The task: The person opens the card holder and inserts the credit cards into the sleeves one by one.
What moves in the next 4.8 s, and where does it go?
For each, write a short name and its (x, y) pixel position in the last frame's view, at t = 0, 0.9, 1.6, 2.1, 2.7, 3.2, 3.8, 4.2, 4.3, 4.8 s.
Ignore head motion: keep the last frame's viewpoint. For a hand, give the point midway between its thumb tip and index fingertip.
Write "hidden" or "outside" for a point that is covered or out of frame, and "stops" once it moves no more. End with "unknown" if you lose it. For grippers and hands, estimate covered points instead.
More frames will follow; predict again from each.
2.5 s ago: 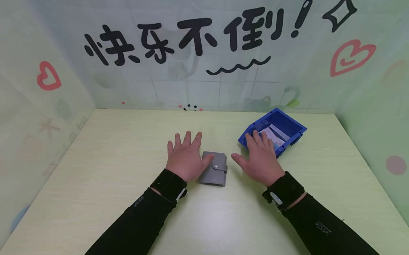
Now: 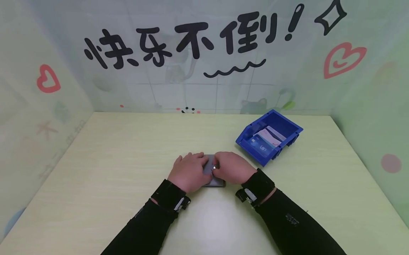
gray card holder: (213, 171) (213, 172) (217, 171) (215, 170) (214, 172) (207, 171) (205, 171) (203, 170) stops
left hand: (207, 164) (208, 165) (216, 171) (219, 173) (212, 168) (194, 159) (197, 164) (205, 170) (208, 169) (217, 175)
right hand: (212, 168) (214, 168) (220, 164) (227, 166) stops

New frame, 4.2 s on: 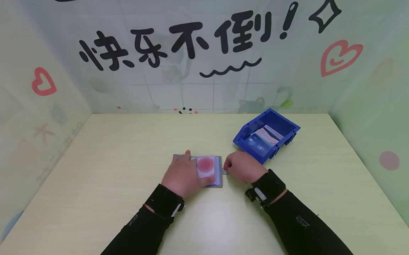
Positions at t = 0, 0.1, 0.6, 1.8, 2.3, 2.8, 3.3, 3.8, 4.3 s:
left hand: (202, 170) (205, 169) (214, 175) (211, 172) (206, 170) (191, 161) (185, 160) (186, 161) (188, 157)
right hand: (223, 168) (223, 168) (224, 168) (224, 167) (224, 167) (226, 166) (227, 165) (226, 159) (253, 134)

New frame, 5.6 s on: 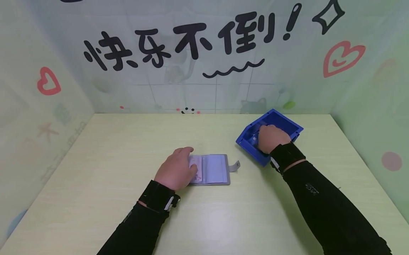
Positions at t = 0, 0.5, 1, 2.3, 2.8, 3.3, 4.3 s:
blue credit card: (255, 141) (257, 139) (259, 137) (232, 144) (215, 158) (202, 158) (197, 166)
left hand: (192, 156) (192, 156) (193, 156) (200, 151) (206, 150) (195, 148) (192, 155)
right hand: (257, 138) (258, 136) (257, 135) (234, 139) (218, 152) (220, 152) (218, 165)

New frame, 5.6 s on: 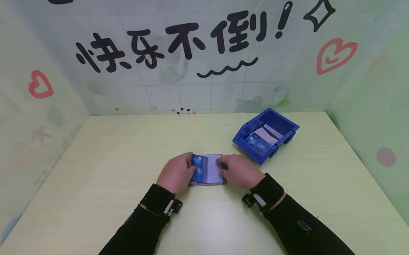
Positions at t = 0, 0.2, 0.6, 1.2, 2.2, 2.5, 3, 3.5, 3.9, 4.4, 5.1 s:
blue credit card: (199, 169) (201, 169) (205, 169) (207, 170) (208, 168) (208, 167) (203, 163) (196, 163) (193, 166) stops
left hand: (192, 158) (194, 159) (197, 161) (201, 164) (207, 166) (209, 166) (203, 162) (194, 158) (188, 156) (187, 160) (187, 164)

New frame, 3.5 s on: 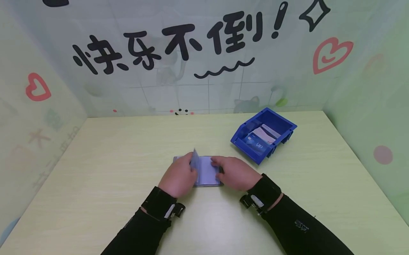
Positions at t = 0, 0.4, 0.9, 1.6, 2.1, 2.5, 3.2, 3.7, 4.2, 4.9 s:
blue credit card: (256, 143) (256, 143) (256, 143) (252, 141) (250, 140) (249, 140) (249, 140) (250, 138) (253, 136) (234, 142)
left hand: (192, 159) (186, 156) (185, 161) (185, 165) (189, 167) stops

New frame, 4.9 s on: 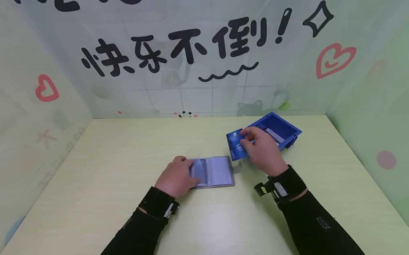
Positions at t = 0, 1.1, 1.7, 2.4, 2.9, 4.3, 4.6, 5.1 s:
blue credit card: (238, 145) (213, 167) (214, 170) (210, 171) (207, 171) (200, 173) stops
right hand: (238, 137) (213, 161) (213, 166) (211, 168) (210, 171) (203, 179) (206, 172) (248, 140)

